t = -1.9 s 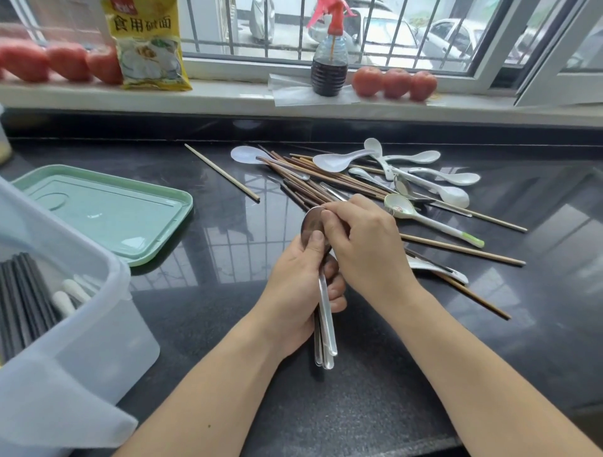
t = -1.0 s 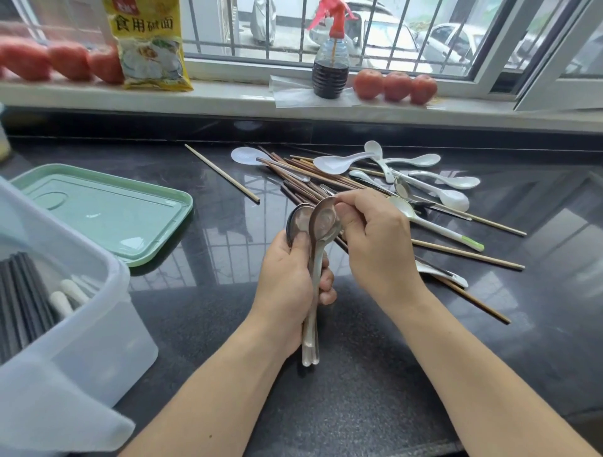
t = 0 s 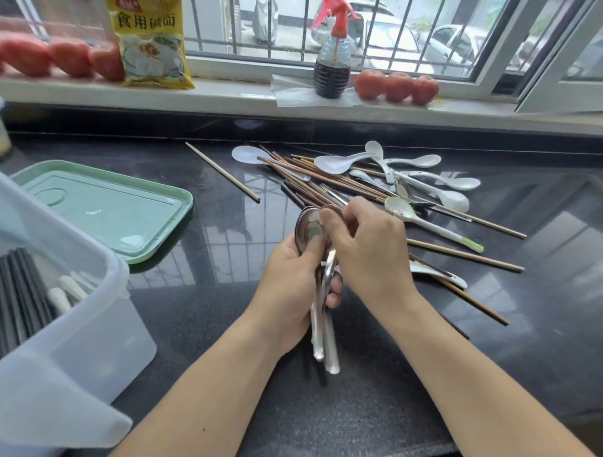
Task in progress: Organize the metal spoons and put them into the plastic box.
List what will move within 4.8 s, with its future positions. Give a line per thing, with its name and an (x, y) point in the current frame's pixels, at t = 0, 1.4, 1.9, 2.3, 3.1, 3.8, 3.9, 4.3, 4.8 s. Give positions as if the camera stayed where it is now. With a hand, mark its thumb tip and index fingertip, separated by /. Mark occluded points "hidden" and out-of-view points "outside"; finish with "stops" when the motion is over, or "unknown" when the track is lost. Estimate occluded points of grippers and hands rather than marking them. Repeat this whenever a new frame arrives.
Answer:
bunch of metal spoons: (320, 287) (301, 275) (306, 274) (300, 281) (288, 279) (310, 292) (311, 295) (315, 294) (305, 282)
small metal spoon with patterned handle: hidden (419, 179) (386, 143) (363, 215) (315, 275) stops
plain metal spoon: hidden (358, 206) (358, 206) (358, 206) (369, 170) (313, 292) (315, 295) (318, 290) (323, 263)
left hand: (322, 229)/(337, 238) (295, 215)/(307, 218) (299, 223)/(310, 218) (293, 227)/(306, 220) (283, 223)/(289, 223) (305, 217)/(339, 231) (307, 217)/(342, 232) (327, 233)/(336, 242) (300, 227)/(322, 233)
right hand: (325, 208)/(340, 233) (435, 207)/(425, 207) (427, 142)/(439, 122) (407, 171)/(392, 170) (405, 186)/(409, 209) (316, 227)/(315, 191) (315, 227)/(316, 205) (320, 220)/(316, 206) (338, 203)/(329, 193)

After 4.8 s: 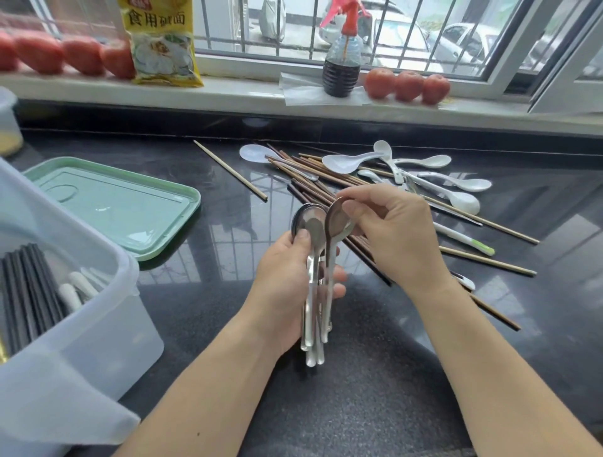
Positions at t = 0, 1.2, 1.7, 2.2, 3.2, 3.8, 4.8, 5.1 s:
bunch of metal spoons: (312, 283) (310, 281) (321, 284) (324, 289) (314, 278) (316, 279) (296, 272) (270, 275)
plain metal spoon: (331, 264) (336, 276) (334, 277) hidden hidden hidden hidden hidden
small metal spoon: hidden hidden hidden (413, 191) (422, 183) (379, 171) hidden hidden
left hand: (309, 227)/(330, 234) (329, 233)/(320, 231) (312, 229)/(330, 229) (327, 251)/(336, 238) (332, 218)/(313, 233) (281, 195)/(312, 219) (279, 217)/(285, 217) (247, 217)/(259, 222)
right hand: (347, 203)/(338, 193) (331, 208)/(334, 214) (331, 207)/(347, 216) (336, 202)/(344, 207) (430, 202)/(432, 196) (390, 189)/(388, 192) (363, 246)/(354, 247) (311, 237)/(325, 224)

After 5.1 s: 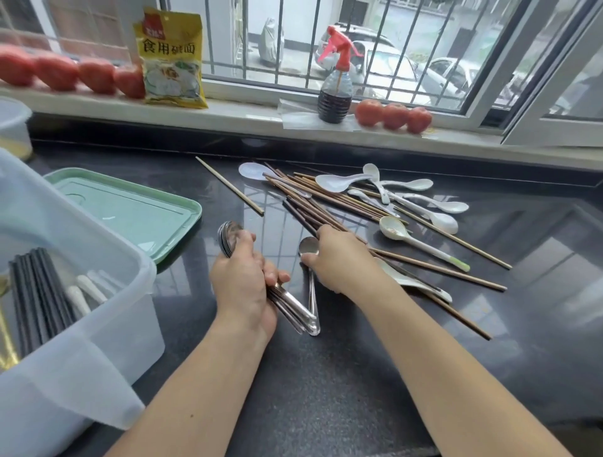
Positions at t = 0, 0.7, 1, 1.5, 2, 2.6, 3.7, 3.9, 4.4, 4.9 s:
bunch of metal spoons: (266, 283) (301, 294) (289, 287) (243, 116) hidden outside outside outside outside outside
large metal spoon: hidden hidden hidden hidden hidden hidden outside outside outside (0, 326)
left hand: (246, 229)/(257, 234) (281, 222)/(310, 232) (277, 232)/(287, 235) (246, 52)/(245, 45) unknown
right hand: (304, 250)/(317, 239) (282, 236)/(291, 239) (293, 223)/(294, 228) (265, 220)/(257, 215) unknown

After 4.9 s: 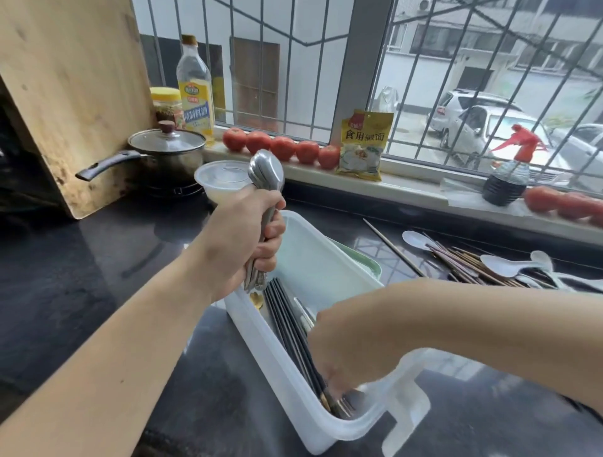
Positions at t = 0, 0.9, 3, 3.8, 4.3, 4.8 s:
bunch of metal spoons: (261, 223) (275, 227) (259, 220) (261, 221) (273, 225) (277, 223)
large metal spoon: (320, 344) (324, 358) stops
round-bowled metal spoon: hidden (280, 212) hidden hidden (327, 366) (327, 366)
left hand: (277, 199)/(280, 199) (301, 214)/(298, 217) (276, 180)/(270, 209) (277, 178)/(276, 209) (293, 204)/(293, 218) (291, 204)/(301, 219)
right hand: (328, 373)/(359, 359) (290, 174)/(283, 193) unknown

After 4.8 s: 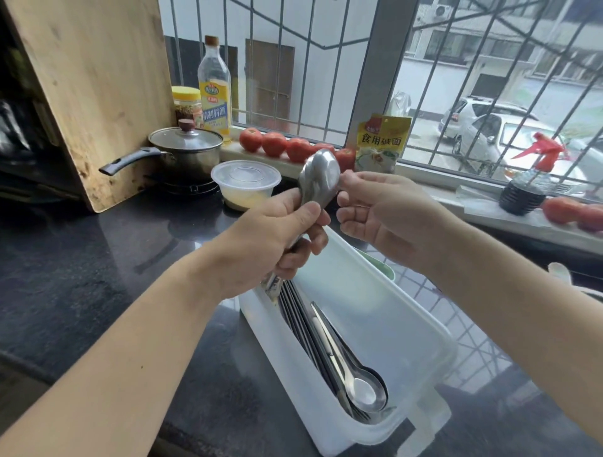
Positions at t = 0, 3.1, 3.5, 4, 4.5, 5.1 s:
bunch of metal spoons: (299, 223) (286, 219) (295, 225) (280, 225) stops
oval-bowled metal spoon: (304, 212) (351, 364) (351, 364) (351, 364) (351, 364) hidden
steel soup spoon: hidden (289, 207) (301, 211) (332, 195) (334, 325) (346, 354)
left hand: (314, 205)/(322, 220) (294, 186)/(309, 213) (318, 209)/(325, 208) (296, 187)/(297, 208) (284, 184)/(275, 206) (290, 186)/(282, 207)
right hand: (339, 175)/(326, 186) (349, 273)/(337, 288) (326, 176)/(319, 189) (371, 167)/(362, 163) (358, 336)/(370, 339) (333, 292)/(337, 303)

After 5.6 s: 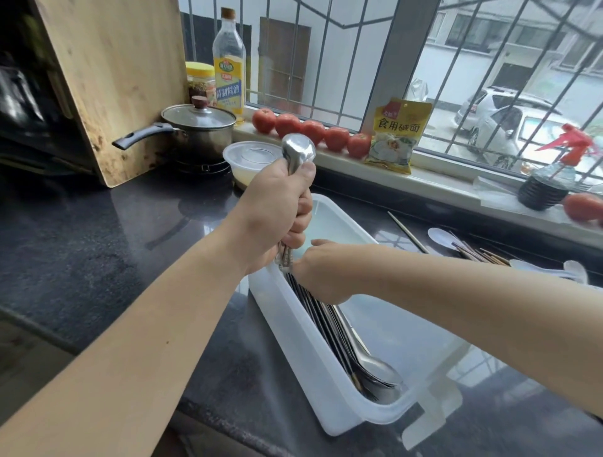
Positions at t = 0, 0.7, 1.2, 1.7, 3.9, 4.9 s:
steel soup spoon: hidden (302, 190) (350, 181) (350, 305) (357, 338) (357, 338)
left hand: (307, 165)/(298, 185) (313, 173)/(318, 187) (305, 163)/(308, 187) (298, 152)/(300, 182) (314, 176)/(331, 194) (297, 167)/(308, 170)
right hand: (323, 272)/(313, 278) (361, 172)/(340, 171) (401, 146)/(386, 144) (366, 325)/(377, 327) (366, 310)/(361, 330) (410, 170)/(405, 165)

